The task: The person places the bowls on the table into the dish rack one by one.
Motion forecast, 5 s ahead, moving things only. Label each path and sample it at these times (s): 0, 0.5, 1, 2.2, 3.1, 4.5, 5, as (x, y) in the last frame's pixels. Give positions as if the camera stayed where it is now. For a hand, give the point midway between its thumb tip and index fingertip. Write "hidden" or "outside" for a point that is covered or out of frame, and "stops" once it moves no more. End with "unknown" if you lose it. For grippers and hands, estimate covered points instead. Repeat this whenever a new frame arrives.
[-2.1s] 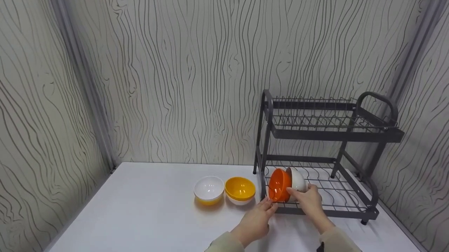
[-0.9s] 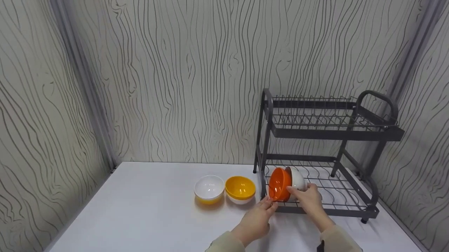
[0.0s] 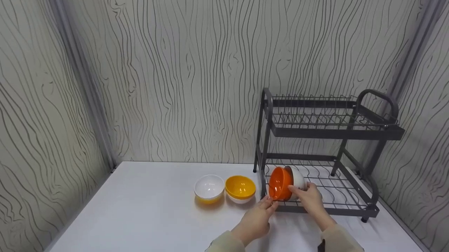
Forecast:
left hand: (278, 218) (278, 219) (278, 218) (273, 217) (244, 204) (244, 204) (245, 199)
right hand: (302, 190) (303, 190) (312, 191) (320, 207) stops

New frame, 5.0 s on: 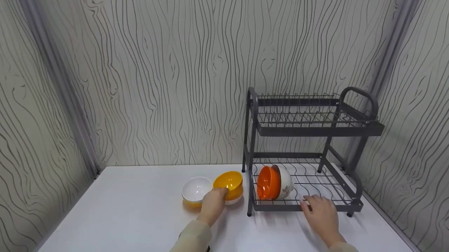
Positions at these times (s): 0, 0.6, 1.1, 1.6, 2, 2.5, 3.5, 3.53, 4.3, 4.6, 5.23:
yellow bowl: (229, 184) (227, 180) (230, 177) (237, 172) (243, 171) (249, 172) (255, 174) (255, 174) (270, 168) (279, 167) (294, 166)
left hand: (234, 200) (233, 198) (237, 193) (241, 190) (247, 190) (253, 192) (262, 197) (262, 197) (265, 197) (272, 213) (274, 215)
right hand: (307, 205) (307, 205) (308, 203) (306, 190) (287, 183) (271, 180) (266, 180) (266, 180) (282, 174) (290, 174) (305, 173)

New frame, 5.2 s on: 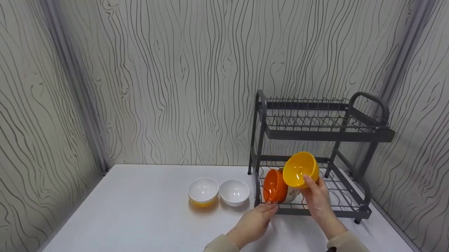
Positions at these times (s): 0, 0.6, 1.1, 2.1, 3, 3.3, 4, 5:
yellow bowl: (301, 170) (313, 171) (320, 174) (310, 182) (305, 184) stops
right hand: (312, 177) (324, 177) (330, 180) (317, 189) (311, 189) (310, 189) (306, 188) (306, 188)

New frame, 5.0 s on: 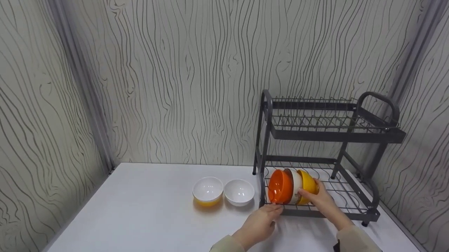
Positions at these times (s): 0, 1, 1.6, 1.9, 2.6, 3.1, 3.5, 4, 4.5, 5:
left hand: (284, 220) (283, 220) (283, 220) (283, 220) (283, 220) (283, 220) (283, 220) (283, 220) (281, 222) (259, 215)
right hand: (312, 189) (313, 190) (313, 190) (313, 190) (314, 191) (314, 191) (316, 190) (326, 196) (328, 211) (326, 215)

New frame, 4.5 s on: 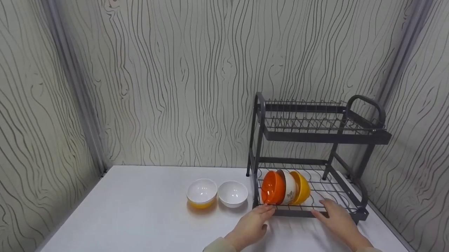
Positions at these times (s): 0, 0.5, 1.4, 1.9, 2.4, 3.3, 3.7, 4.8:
plain white bowl: (233, 194) (233, 194) (233, 194) (232, 193) (232, 190) (241, 182) (253, 183) (270, 186)
left hand: (274, 222) (253, 216) (237, 214) (239, 212) (241, 209) (251, 203) (263, 206) (281, 213)
right hand: (319, 211) (318, 214) (318, 214) (318, 215) (318, 214) (295, 197) (283, 198) (283, 194)

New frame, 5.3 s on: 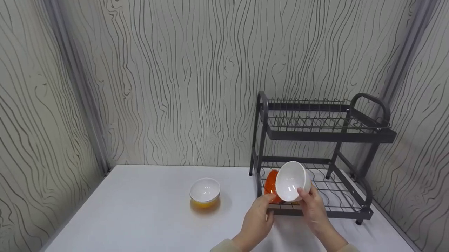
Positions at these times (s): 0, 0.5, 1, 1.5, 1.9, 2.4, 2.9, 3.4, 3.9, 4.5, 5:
plain white bowl: (293, 181) (315, 177) (329, 176) (333, 181) (328, 184) (323, 184) (320, 185) stops
left hand: (280, 210) (278, 220) stops
right hand: (306, 188) (328, 185) (342, 183) (343, 187) (336, 191) (329, 193) (324, 193) (321, 192) (319, 191) (320, 191) (324, 191)

